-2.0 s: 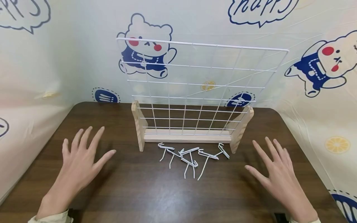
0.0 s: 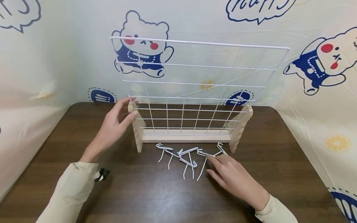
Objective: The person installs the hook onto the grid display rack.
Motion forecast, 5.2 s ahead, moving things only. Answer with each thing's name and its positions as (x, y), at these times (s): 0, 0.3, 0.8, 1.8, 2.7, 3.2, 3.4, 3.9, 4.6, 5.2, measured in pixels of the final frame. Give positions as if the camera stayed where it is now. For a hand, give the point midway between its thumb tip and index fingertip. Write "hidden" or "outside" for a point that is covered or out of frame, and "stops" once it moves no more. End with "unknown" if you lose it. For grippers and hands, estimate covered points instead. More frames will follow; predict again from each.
white metal hook: (206, 159) (206, 158) (209, 160) (208, 168) (209, 169) (210, 166) (211, 165) (213, 162) (222, 152) (234, 134)
right hand: (202, 164) (202, 167) (205, 168) (203, 166) (205, 166) (206, 164) (208, 162) (212, 160) (223, 149) (238, 134)

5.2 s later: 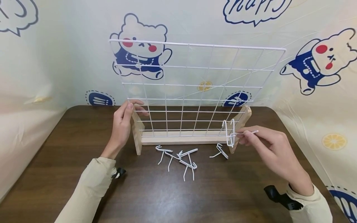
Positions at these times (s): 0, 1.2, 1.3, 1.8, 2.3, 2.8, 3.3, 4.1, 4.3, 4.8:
white metal hook: (233, 134) (255, 111) (257, 109) (264, 100) (270, 89) (269, 82) (265, 85) (262, 87) stops
right hand: (237, 134) (263, 110) (265, 108) (272, 99) (277, 88) (277, 79) (271, 83) (247, 115) (238, 123) (220, 134)

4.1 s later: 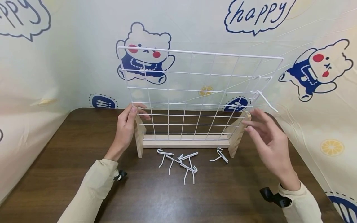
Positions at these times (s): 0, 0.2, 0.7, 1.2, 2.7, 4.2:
white metal hook: (221, 155) (221, 155) (221, 155) (221, 155) (217, 154) (210, 155)
right hand: (247, 119) (238, 127) (221, 137) (211, 149) (208, 161) (204, 161)

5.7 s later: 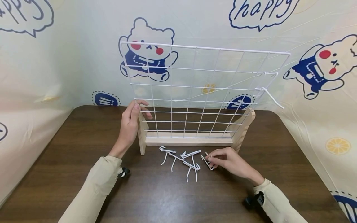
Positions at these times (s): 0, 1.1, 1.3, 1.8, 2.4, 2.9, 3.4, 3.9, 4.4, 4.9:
white metal hook: (209, 161) (213, 154) (213, 153) (210, 151) (208, 147) (207, 138) (206, 128) (205, 119) (205, 108) (206, 92)
right hand: (203, 160) (208, 153) (207, 153) (205, 151) (203, 149) (203, 142) (204, 132) (203, 123) (202, 113) (201, 96)

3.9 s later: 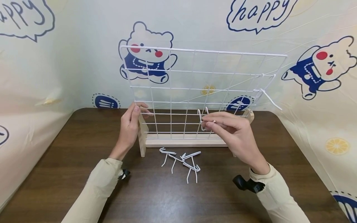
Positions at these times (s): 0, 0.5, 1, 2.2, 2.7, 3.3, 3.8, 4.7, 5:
white metal hook: (205, 121) (204, 110) (205, 94) (204, 84) stops
right hand: (202, 125) (201, 115) (200, 98) (195, 92) (200, 100) (201, 124) (198, 141) (190, 162) (188, 166)

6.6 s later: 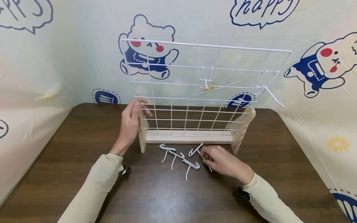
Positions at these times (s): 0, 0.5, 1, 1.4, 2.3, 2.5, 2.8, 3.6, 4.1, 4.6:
white metal hook: (198, 152) (198, 152) (199, 152) (204, 153) (206, 157) (205, 157) (205, 156) (201, 152) (195, 147) (184, 137)
right hand: (197, 160) (204, 163) (207, 158) (208, 151) (199, 152) (200, 153) (200, 152) (197, 151) (191, 148) (183, 142)

